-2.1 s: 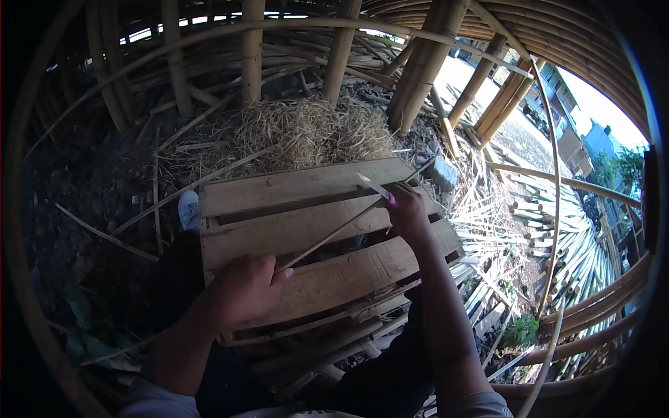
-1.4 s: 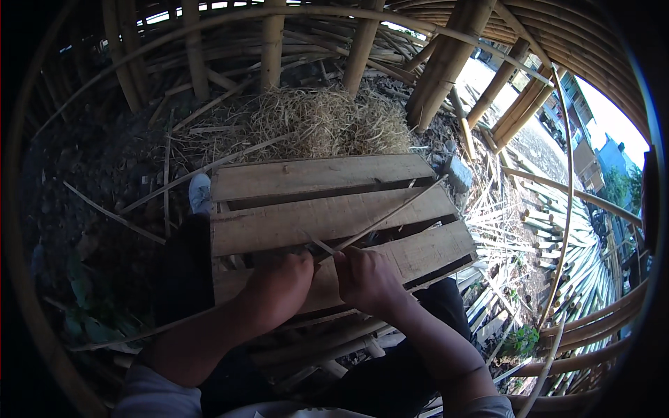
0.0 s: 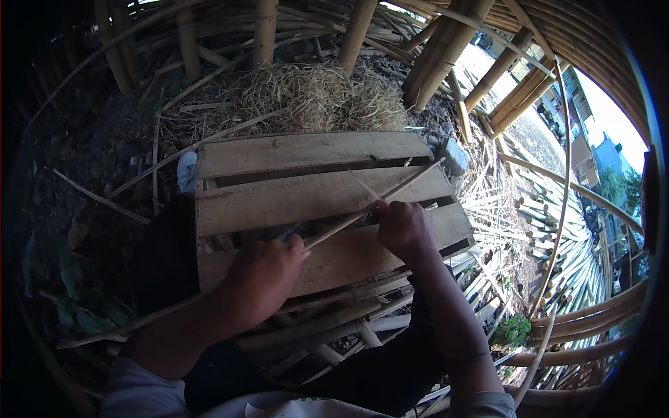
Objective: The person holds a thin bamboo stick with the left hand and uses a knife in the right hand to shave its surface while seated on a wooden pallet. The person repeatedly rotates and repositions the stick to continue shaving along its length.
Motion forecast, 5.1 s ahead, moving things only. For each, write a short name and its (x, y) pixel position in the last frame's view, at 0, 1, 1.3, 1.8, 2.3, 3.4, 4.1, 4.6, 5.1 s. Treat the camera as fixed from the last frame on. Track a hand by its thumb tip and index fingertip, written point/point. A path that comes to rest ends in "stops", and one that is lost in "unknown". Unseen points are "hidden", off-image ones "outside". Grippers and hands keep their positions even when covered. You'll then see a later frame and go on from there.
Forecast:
thin bamboo stick: (311, 245) (313, 242) (314, 241) (313, 240) (311, 243) (299, 244) (306, 243) (307, 237) (297, 235)
knife with pink handle: (379, 200) (371, 203) (344, 224) (342, 221) (378, 199) (372, 207) (421, 187) (438, 170) (484, 166)
right hand: (372, 211)/(380, 221) (365, 210)/(375, 224) (344, 228)/(359, 235) (352, 221)/(368, 231) (370, 209)/(386, 223) (387, 204)/(402, 213) (423, 186)/(435, 197) (438, 180)/(443, 185) (480, 168)/(485, 184)

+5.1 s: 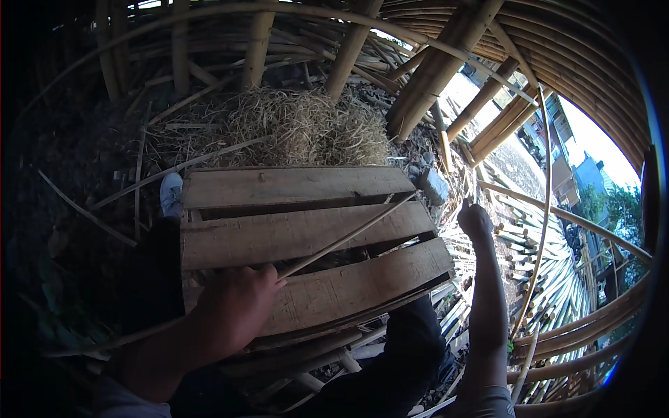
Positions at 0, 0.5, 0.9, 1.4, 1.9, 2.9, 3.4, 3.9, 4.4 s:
thin bamboo stick: (285, 274) (240, 236) (234, 244) (245, 243) (254, 250) (241, 253) (247, 255) (269, 271) (287, 286)
knife with pink handle: (467, 201) (368, 249) (401, 235) (329, 302) (484, 268) (410, 252) (451, 274) (404, 226) (297, 283)
left hand: (285, 285)/(264, 291) (237, 249)/(222, 258) (232, 256)/(217, 266) (240, 254)/(223, 262) (251, 261)/(233, 269) (237, 263)/(220, 272) (244, 265)/(227, 273) (264, 279)/(244, 286) (264, 299)/(260, 298)
right hand: (463, 202)/(468, 218) (387, 271)/(377, 249) (422, 253)/(416, 238) (360, 336)/(341, 301) (481, 282)/(482, 266) (421, 286)/(414, 260) (458, 293)/(455, 276) (411, 242)/(415, 245) (297, 288)/(311, 300)

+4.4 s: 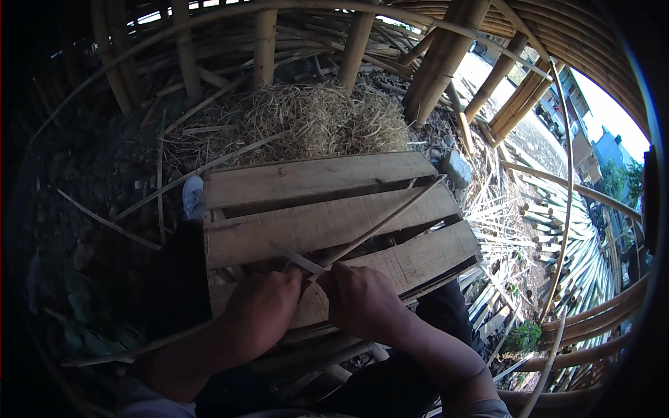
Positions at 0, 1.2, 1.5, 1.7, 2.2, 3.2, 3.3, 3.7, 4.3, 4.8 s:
thin bamboo stick: (311, 277) (309, 276) (305, 271) (304, 266) (295, 267) (303, 269) (308, 268) (312, 269) (313, 271) (309, 264)
knife with pink handle: (321, 273) (391, 222) (331, 259) (334, 252) (407, 207) (349, 242) (353, 239) (340, 254) (351, 248) (349, 245)
left hand: (289, 292)/(285, 290) (307, 286)/(287, 291) (302, 280)/(286, 284) (305, 271)/(288, 280) (296, 273)/(278, 283) (304, 279)/(285, 280) (309, 279)/(291, 280) (312, 278)/(295, 281) (312, 281)/(293, 287) (307, 270)/(290, 280)
right hand: (321, 278)/(336, 290) (390, 230)/(398, 248) (333, 265)/(345, 276) (340, 256)/(349, 265) (403, 216)/(413, 230) (349, 242)/(362, 258) (353, 243)/(364, 259) (342, 258)/(354, 273) (354, 253)/(364, 271) (347, 249)/(362, 266)

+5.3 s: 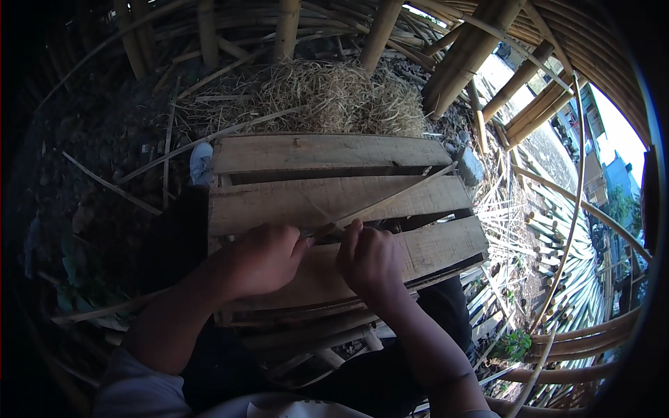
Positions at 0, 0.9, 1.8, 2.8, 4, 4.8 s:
knife with pink handle: (342, 229) (357, 234) (347, 240) (338, 237) (361, 211) (383, 197)
left hand: (311, 243)/(292, 251) (317, 255)/(298, 258) (314, 254)/(295, 256) (317, 253)/(301, 249) (314, 252)/(295, 252) (310, 252)/(287, 254)
right hand: (348, 231)/(355, 236) (368, 231)/(372, 239) (352, 248)/(360, 259) (337, 244)/(351, 243) (364, 220)/(376, 239) (388, 207)/(395, 216)

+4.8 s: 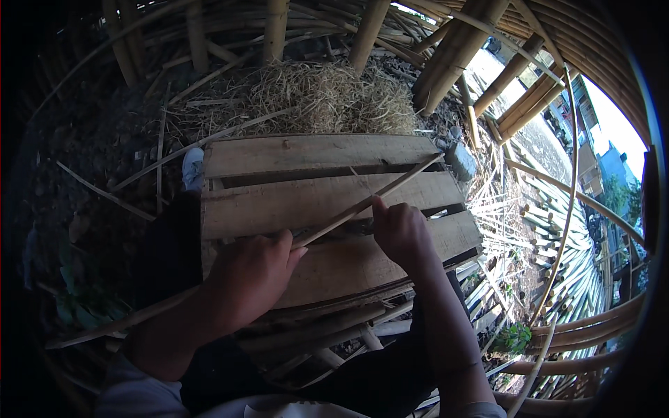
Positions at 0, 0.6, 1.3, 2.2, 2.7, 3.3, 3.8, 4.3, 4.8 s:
thin bamboo stick: (299, 243) (298, 236) (297, 241) (306, 242) (300, 237) (294, 238) (288, 232) (294, 229) (298, 227)
knife with pink handle: (373, 196) (331, 219) (353, 212) (347, 217) (339, 221) (351, 205) (339, 204) (325, 219) (351, 203)
left hand: (301, 253)/(279, 256) (299, 248)/(279, 253) (299, 252)/(278, 255) (305, 255)/(285, 253) (302, 250)/(282, 250) (295, 247)/(276, 255) (285, 237)/(267, 254) (292, 233)/(277, 252) (292, 232)/(276, 255)
right hand: (378, 206)/(386, 216) (329, 230)/(346, 250) (356, 216)/(368, 227) (341, 229)/(362, 244) (335, 226)/(345, 244) (351, 217)/(366, 231) (341, 215)/(354, 224) (325, 222)/(342, 232) (354, 203)/(368, 220)

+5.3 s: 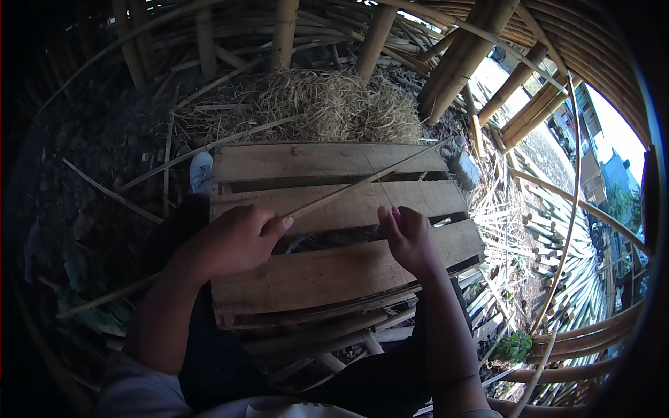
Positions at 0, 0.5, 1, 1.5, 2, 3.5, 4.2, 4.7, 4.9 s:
thin bamboo stick: (293, 214) (290, 213) (298, 226) (306, 224) (310, 242) (317, 254) (316, 247) (321, 248) (324, 249)
knife with pink handle: (393, 208) (383, 205) (384, 208) (396, 202) (416, 206) (431, 204) (435, 201) (415, 206) (396, 214)
left hand: (286, 220)/(265, 241) (288, 219)/(266, 242) (295, 234)/(272, 250) (295, 227)/(279, 243) (310, 245)/(284, 260) (317, 262)/(293, 263) (319, 253)/(293, 260) (325, 255)/(298, 262) (328, 254)/(301, 260)
right hand: (384, 207)/(395, 231) (403, 212)/(412, 168) (403, 214)/(413, 171) (396, 211)/(402, 216) (419, 203)/(415, 222) (429, 199)/(432, 234) (433, 194)/(436, 228) (415, 202)/(417, 231) (402, 208)/(400, 234)

